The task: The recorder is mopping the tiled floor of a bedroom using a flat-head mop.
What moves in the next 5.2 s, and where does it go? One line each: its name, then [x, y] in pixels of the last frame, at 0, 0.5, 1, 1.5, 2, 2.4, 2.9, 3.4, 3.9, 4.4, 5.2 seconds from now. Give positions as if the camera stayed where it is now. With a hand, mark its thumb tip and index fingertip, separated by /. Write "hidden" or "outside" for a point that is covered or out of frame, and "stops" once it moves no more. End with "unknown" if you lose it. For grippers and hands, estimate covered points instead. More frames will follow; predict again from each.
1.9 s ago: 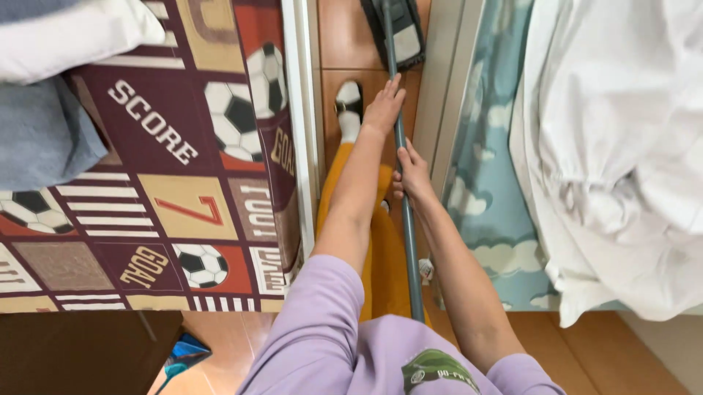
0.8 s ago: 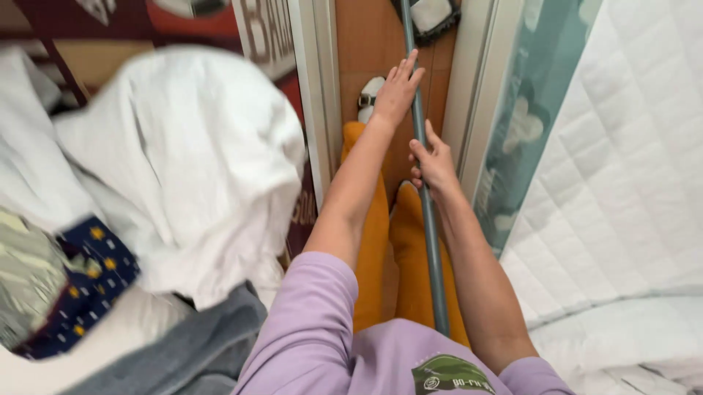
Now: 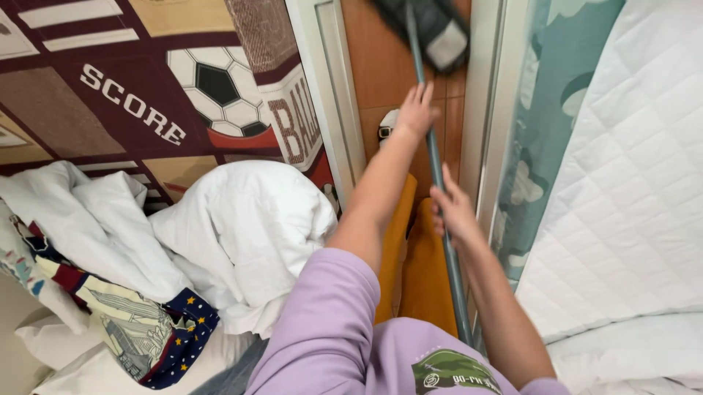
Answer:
flat-head mop with gray handle: [433, 151] [425, 92] [439, 153] [443, 259] [428, 226] [442, 308] [433, 297] [435, 336] [437, 378] [432, 361] outside
left hand: [427, 114]/[429, 111] [411, 54]/[426, 35] [427, 132]/[440, 110] [435, 237]/[443, 221] [424, 196]/[432, 185] [435, 283]/[442, 273] [428, 272]/[435, 265] [432, 311]/[437, 305] [436, 363]/[439, 357] [429, 340]/[434, 335] outside
right hand: [432, 186]/[444, 160] [418, 121]/[432, 94] [439, 185]/[448, 158] [441, 288]/[449, 269] [425, 258]/[432, 239] [440, 339]/[444, 324] [430, 326]/[435, 313] [434, 360]/[438, 348] outside/[441, 393] [431, 386]/[435, 376] outside

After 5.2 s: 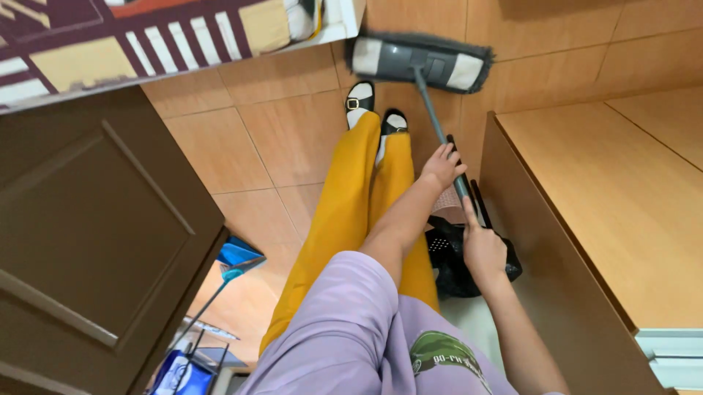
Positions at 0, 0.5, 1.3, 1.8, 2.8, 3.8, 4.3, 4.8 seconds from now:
flat-head mop with gray handle: [445, 145] [400, 170] [235, 144] [303, 140] [230, 161] [340, 173] [245, 154] [231, 181]
left hand: [453, 173]/[461, 167] [403, 157]/[410, 151] [243, 130]/[244, 122] [308, 123]/[308, 109] [242, 145]/[239, 136] [352, 156]/[361, 143] [252, 143]/[253, 135] unknown
right hand: [466, 227]/[467, 197] [416, 213]/[401, 184] [237, 174]/[220, 158] [297, 172]/[285, 153] [218, 191]/[208, 176] [322, 211]/[321, 192] [236, 184]/[226, 168] [250, 197]/[236, 180]

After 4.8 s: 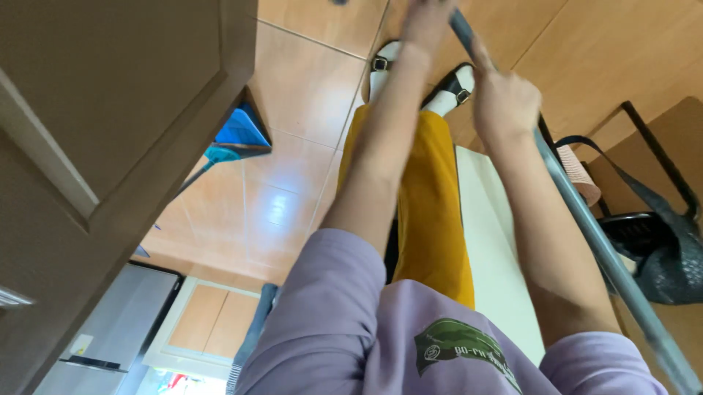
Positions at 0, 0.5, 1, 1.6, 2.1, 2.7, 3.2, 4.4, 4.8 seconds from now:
flat-head mop with gray handle: [464, 33] [560, 148] [424, 85] [436, 79] [578, 189] [432, 82] [450, 99] [649, 151] outside
right hand: [479, 80]/[480, 35] [566, 194]/[573, 167] [421, 132]/[424, 99] [456, 125]/[451, 91] [580, 231]/[595, 214] [443, 142]/[452, 99] [462, 144]/[480, 122] outside outside

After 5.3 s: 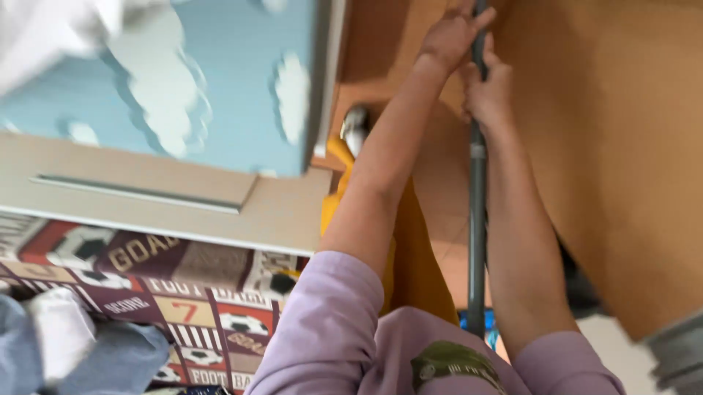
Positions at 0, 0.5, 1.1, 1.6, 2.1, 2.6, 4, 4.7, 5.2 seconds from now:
flat-head mop with gray handle: [478, 137] [482, 50] [452, 142] [421, 243] [340, 209] [235, 150] outside outside outside
left hand: [466, 37]/[491, 8] outside [442, 118]/[459, 106] [421, 220]/[428, 215] [342, 181]/[348, 174] [230, 128]/[229, 115] outside outside outside
right hand: [470, 65]/[475, 40] outside [445, 167]/[457, 140] [416, 285]/[422, 258] [321, 255]/[321, 223] [210, 185]/[206, 157] outside outside outside

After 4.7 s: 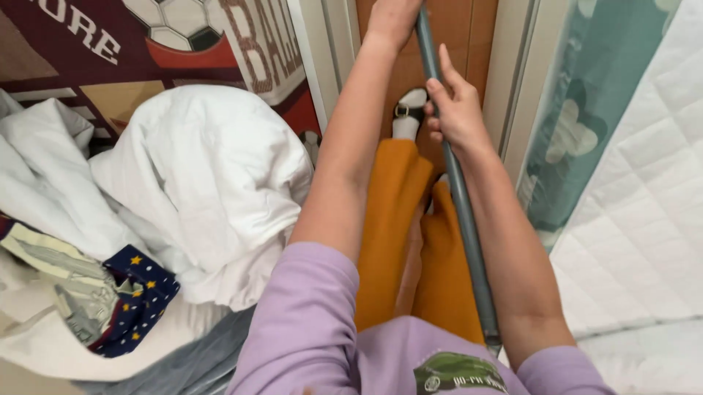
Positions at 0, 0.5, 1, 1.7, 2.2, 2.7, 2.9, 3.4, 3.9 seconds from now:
flat-head mop with gray handle: [429, 60] [486, 166] [475, 100] [465, 251] [434, 270] [460, 349] [454, 322] [440, 348] [442, 379]
left hand: [419, 13]/[422, 2] [479, 133]/[489, 128] unknown
right hand: [430, 90]/[442, 55] [487, 212]/[497, 185] [470, 124]/[483, 93] [464, 290]/[471, 273] [430, 307]/[435, 310] [458, 383]/[463, 371] [451, 355]/[456, 341] [440, 380]/[444, 369] outside

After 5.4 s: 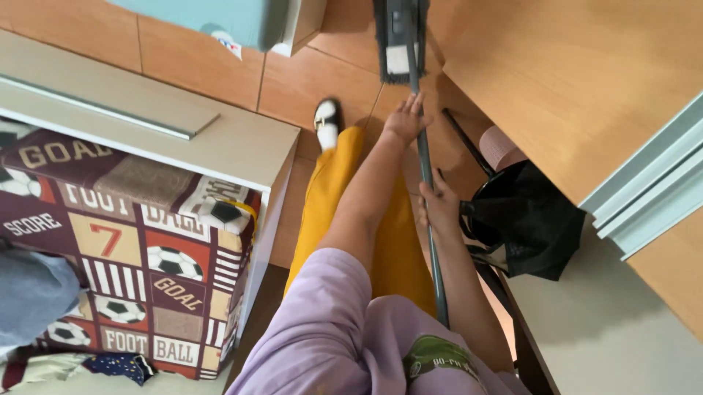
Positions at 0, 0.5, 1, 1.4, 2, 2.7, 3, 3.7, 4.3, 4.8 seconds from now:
flat-head mop with gray handle: [424, 156] [434, 4] outside [420, 14] [435, 11] [411, 189] [402, 196] [429, 219] [417, 220] [426, 244]
left hand: [420, 120]/[429, 116] outside unknown
right hand: [422, 182]/[430, 163] [424, 6]/outside outside [398, 99]/[424, 75] [432, 6]/outside [409, 227]/[422, 204] [401, 235]/[413, 213] [429, 250]/[435, 230] [421, 260]/[422, 239] [424, 276]/[425, 258]

